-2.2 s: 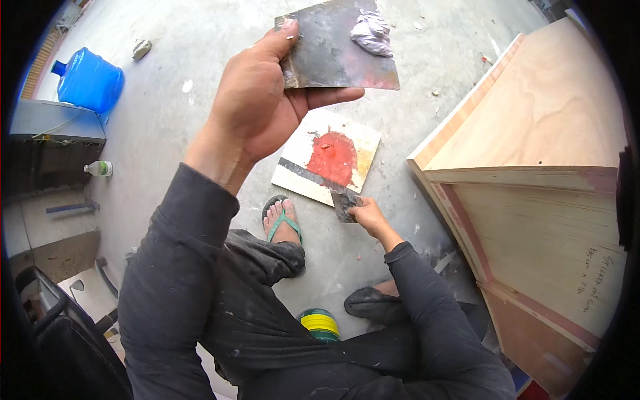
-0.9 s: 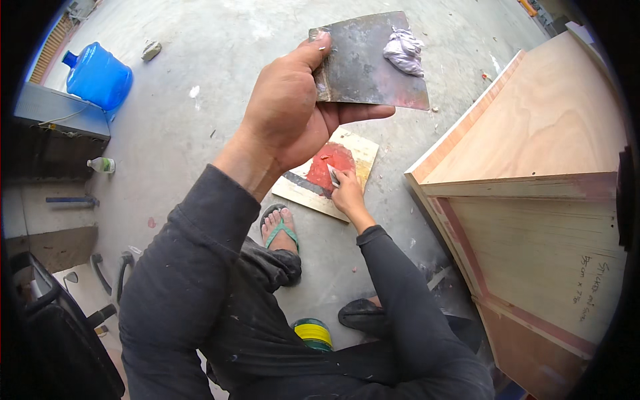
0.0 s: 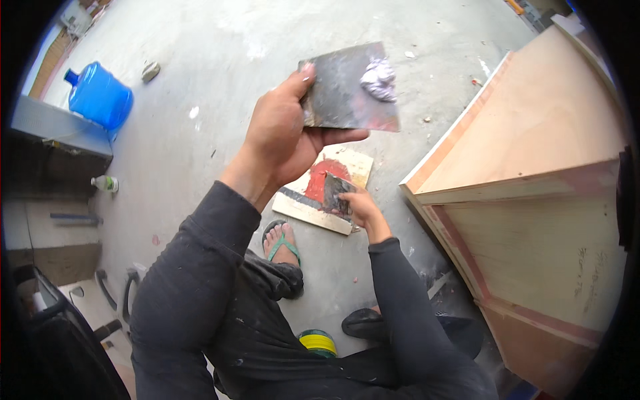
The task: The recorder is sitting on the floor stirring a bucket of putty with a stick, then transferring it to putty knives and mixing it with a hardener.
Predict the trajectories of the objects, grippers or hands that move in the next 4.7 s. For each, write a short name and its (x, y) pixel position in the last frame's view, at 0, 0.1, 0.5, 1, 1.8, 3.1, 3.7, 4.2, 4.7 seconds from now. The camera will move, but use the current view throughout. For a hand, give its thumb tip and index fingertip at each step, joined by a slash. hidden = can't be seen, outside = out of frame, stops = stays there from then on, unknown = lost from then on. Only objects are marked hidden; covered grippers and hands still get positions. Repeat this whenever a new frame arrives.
metal putty scraper blade: (349, 89) (354, 92) (441, 175) (477, 272) (490, 295) (493, 308) (488, 306) (486, 315) (495, 304)
metal putty scraper blade: (339, 195) (353, 194) (487, 229) (504, 325) (507, 335) (490, 323) (495, 340) (502, 338) (497, 352)
left hand: (303, 68)/(339, 72) (313, 69)/(349, 77) (427, 152)/(437, 160) (474, 262)/(481, 258) (492, 281)/(499, 273) (489, 313)/(491, 301) (488, 294)/(495, 288) (489, 302)/(493, 299) (493, 295)/(496, 287)
right hand: (339, 193)/(332, 181) (356, 194)/(350, 177) (477, 256)/(501, 227) (492, 338)/(503, 327) (490, 352)/(506, 341) (497, 329)/(498, 320) (477, 356)/(498, 343) (488, 356)/(498, 341) (491, 361)/(496, 351)

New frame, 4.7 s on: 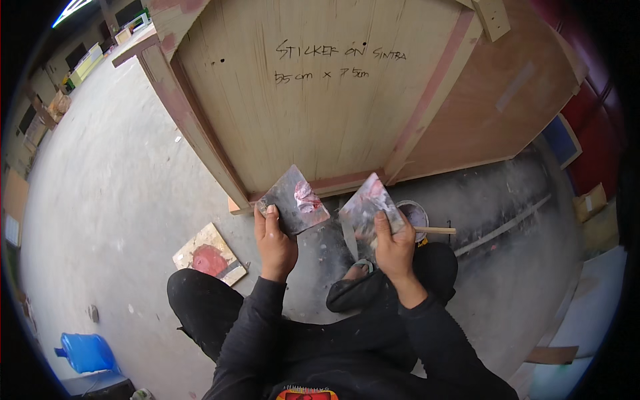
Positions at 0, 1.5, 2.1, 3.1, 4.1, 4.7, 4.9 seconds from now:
metal putty scraper blade: (294, 203) (310, 216) (301, 205) (306, 215) stops
metal putty scraper blade: (370, 207) (347, 205) (348, 223) (350, 211) (340, 209) (356, 204) (343, 216)
left hand: (272, 208)/(276, 198) (290, 215)/(290, 208) (285, 213)/(286, 202) (289, 214)/(291, 206) (297, 219)/(295, 212) (278, 209)/(284, 199) (289, 213)/(290, 208)
right hand: (376, 218)/(369, 207) (361, 223)/(341, 207) (363, 220)/(355, 215) (370, 234)/(345, 216) (357, 199)/(347, 195) (376, 231)/(353, 213) (360, 235)/(337, 218)

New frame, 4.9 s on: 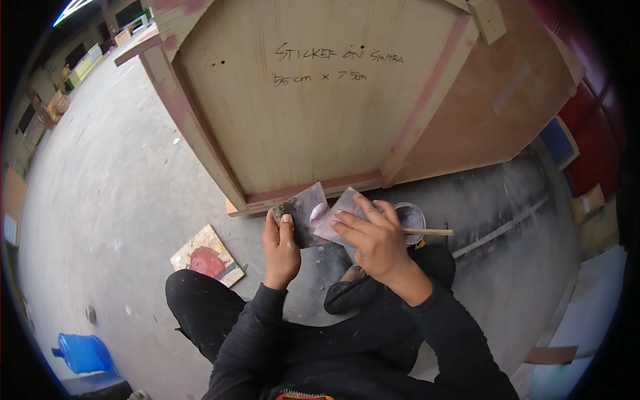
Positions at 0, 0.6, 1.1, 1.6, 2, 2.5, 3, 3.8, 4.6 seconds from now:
metal putty scraper blade: (303, 214) (301, 214) (307, 218) (300, 213) (303, 216) (303, 212) (303, 215) (317, 223) (305, 214)
metal putty scraper blade: (342, 217) (340, 218) (338, 207) (341, 212) (340, 209) (343, 217) (339, 209) (359, 189) (352, 199)
left hand: (287, 214)/(289, 209) (285, 212)/(285, 205) (289, 216)/(291, 207) (283, 212)/(285, 203) (284, 212)/(289, 205) (285, 214)/(287, 208) (281, 214)/(288, 205) (300, 220)/(300, 212) (287, 216)/(288, 208)
right hand: (359, 237)/(336, 219) (363, 237)/(341, 221) (359, 232)/(339, 212) (357, 238)/(333, 222) (354, 235)/(331, 221) (357, 248)/(336, 236) (351, 235)/(327, 219) (371, 198)/(363, 189) (364, 228)/(345, 212)

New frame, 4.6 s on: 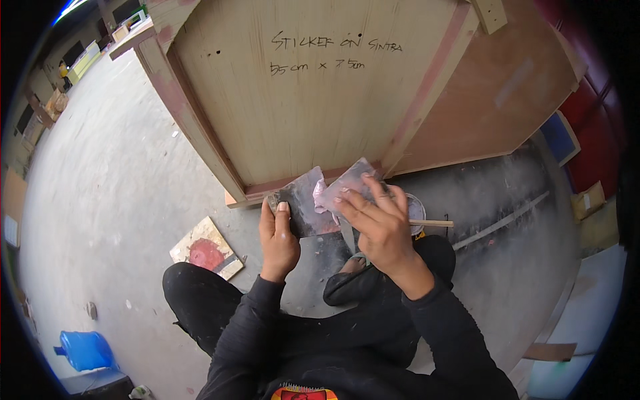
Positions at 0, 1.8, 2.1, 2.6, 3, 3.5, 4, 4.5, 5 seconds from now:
metal putty scraper blade: (303, 204) (286, 194) (306, 216) (304, 208) (304, 209) (296, 202) (306, 217) (301, 206) (304, 210)
metal putty scraper blade: (350, 189) (362, 218) (344, 209) (333, 205) (344, 199) (346, 205) (342, 204) (347, 212) (343, 200)
left hand: (284, 206)/(285, 198) (265, 202)/(269, 191) (301, 220)/(301, 209) (280, 209)/(286, 198) (285, 209)/(287, 201) (271, 205)/(276, 194) (295, 217)/(295, 208) (276, 206)/(283, 194) (283, 207)/(287, 199)
right hand: (363, 219)/(343, 203) (373, 221)/(362, 212) (361, 207)/(352, 201) (356, 228)/(335, 208) (360, 223)/(340, 207) (370, 220)/(357, 198) (362, 202)/(353, 200) (364, 235)/(345, 213) (361, 224)/(340, 206)

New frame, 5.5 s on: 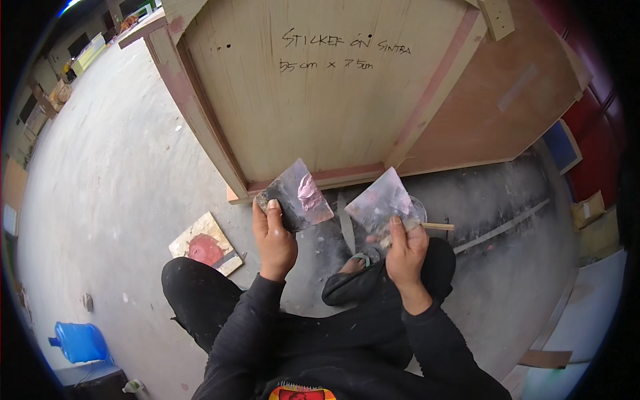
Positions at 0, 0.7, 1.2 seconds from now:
metal putty scraper blade: (296, 197) (308, 201) (308, 207)
metal putty scraper blade: (383, 206) (366, 183) (339, 213)
left hand: (273, 201)/(279, 191) (285, 205)/(291, 192) (284, 209)/(288, 199)
right hand: (392, 220)/(382, 218) (376, 199)/(369, 188) (343, 230)/(341, 205)

